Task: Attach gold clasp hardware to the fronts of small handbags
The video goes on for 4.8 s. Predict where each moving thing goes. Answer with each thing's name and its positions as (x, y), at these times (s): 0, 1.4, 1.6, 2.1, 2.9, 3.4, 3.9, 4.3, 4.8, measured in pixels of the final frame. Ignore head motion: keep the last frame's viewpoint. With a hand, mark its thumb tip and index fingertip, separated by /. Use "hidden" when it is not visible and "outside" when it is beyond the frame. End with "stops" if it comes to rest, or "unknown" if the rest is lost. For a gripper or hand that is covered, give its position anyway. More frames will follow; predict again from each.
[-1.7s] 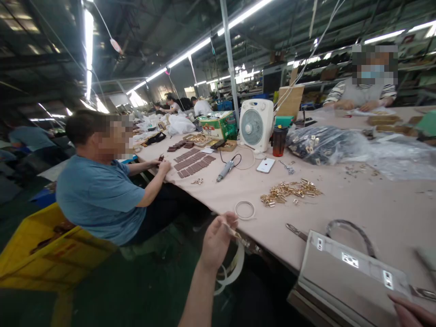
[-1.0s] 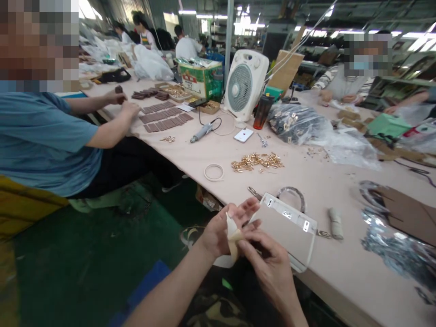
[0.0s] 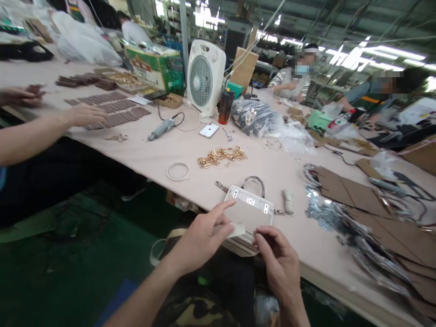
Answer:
tape strip with yellowish backing: (237, 231) (220, 248) (212, 243) (217, 249) (216, 248) (209, 254) (209, 253) (203, 255) (183, 232)
left hand: (232, 227)/(236, 204) (243, 219)/(242, 226) (248, 220)/(248, 225) (247, 218)/(246, 223) (249, 218)/(251, 216) (241, 221)/(250, 202) (239, 221)/(249, 205) (247, 220)/(250, 223) (244, 216)/(245, 223)
right hand: (257, 239)/(255, 233) (272, 232)/(270, 231) (276, 206)/(274, 207) (269, 204)/(267, 207) (267, 200)/(268, 200) (251, 220)/(247, 209) (245, 219)/(238, 214) (252, 220)/(249, 221) (250, 222)/(247, 225)

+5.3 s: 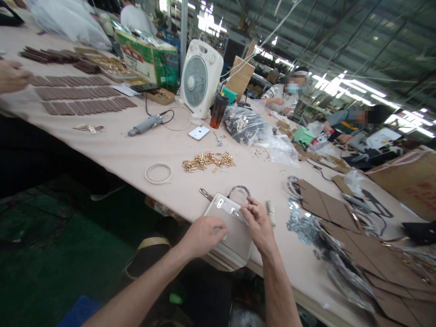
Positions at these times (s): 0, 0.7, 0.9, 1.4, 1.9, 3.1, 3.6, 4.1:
tape strip with yellowish backing: (155, 243) (154, 240) (155, 239) (180, 265) (178, 271) (177, 270) (150, 245) (149, 241)
left hand: (225, 231)/(228, 237) (225, 230)/(228, 235) (226, 226)/(229, 232) (225, 226)/(230, 223) (225, 231)/(226, 206) (223, 228)/(222, 233) stops
right hand: (245, 209)/(243, 210) (236, 208)/(235, 210) (235, 210)/(237, 204) (239, 206)/(237, 203) (247, 214)/(249, 206) (228, 229)/(224, 231) (235, 207)/(233, 205) (224, 201)/(222, 202)

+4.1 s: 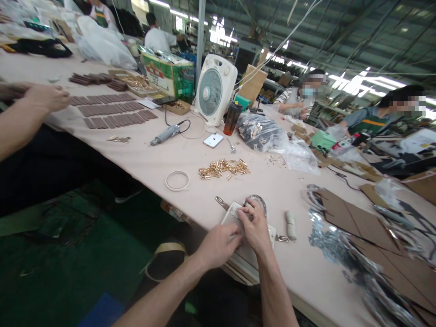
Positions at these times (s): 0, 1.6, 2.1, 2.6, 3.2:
small brown handbag with beige lining: (245, 243) hidden (235, 240) (262, 245) (313, 278)
tape strip with yellowish backing: (170, 248) (157, 254) (141, 241) (156, 234) (171, 235)
left hand: (240, 238)/(240, 244) (172, 196)/(176, 194) (144, 179)/(145, 177) (152, 179)/(132, 169) (225, 238)/(216, 214)

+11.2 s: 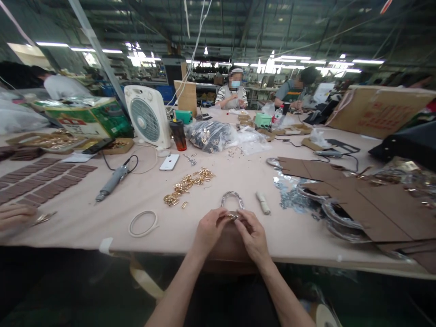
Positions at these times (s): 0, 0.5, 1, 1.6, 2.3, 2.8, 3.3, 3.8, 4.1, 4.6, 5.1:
small brown handbag with beige lining: (230, 242) (232, 244) (229, 249) (231, 253) (227, 252) (225, 244) (225, 245) (225, 243) (224, 244) (227, 244) (225, 247)
gold clasp piece: (227, 213) hidden hidden (207, 218) (194, 227) (206, 223) (217, 220) (216, 220) (216, 221) (214, 221) hidden
left hand: (226, 219)/(227, 213) (229, 223)/(227, 212) (223, 222)/(219, 218) (211, 222)/(211, 217) (204, 217)/(208, 224) (208, 214)/(213, 223) (206, 211)/(212, 221) (206, 213)/(213, 216) (207, 213)/(213, 216) (206, 213)/(213, 218) (206, 220)/(207, 221)
right hand: (237, 222)/(235, 213) (245, 221)/(243, 219) (246, 220)/(243, 218) (245, 219)/(244, 218) (246, 218)/(247, 216) (241, 221)/(243, 218) (217, 224)/(219, 223) (215, 225)/(217, 221) (214, 225)/(216, 222) (217, 225)/(215, 219) (220, 221)/(219, 216)

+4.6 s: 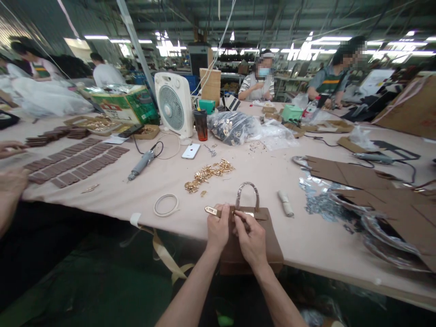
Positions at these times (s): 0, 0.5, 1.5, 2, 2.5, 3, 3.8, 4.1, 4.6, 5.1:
gold clasp piece: (203, 193) (203, 193) (209, 190) (267, 218) (258, 226) (261, 211) (266, 216) stops
left hand: (226, 205)/(233, 210) (225, 211)/(226, 213) (227, 209)/(226, 209) (226, 209)/(225, 197) (253, 223)/(248, 221) (245, 218)/(250, 213) (268, 231)/(253, 207) (266, 232)/(253, 209) stops
right hand: (237, 218)/(235, 212) (241, 215)/(239, 209) (209, 191)/(210, 190) (269, 221)/(266, 217) (260, 232)/(257, 228) (265, 216)/(262, 210) (267, 220)/(265, 217) stops

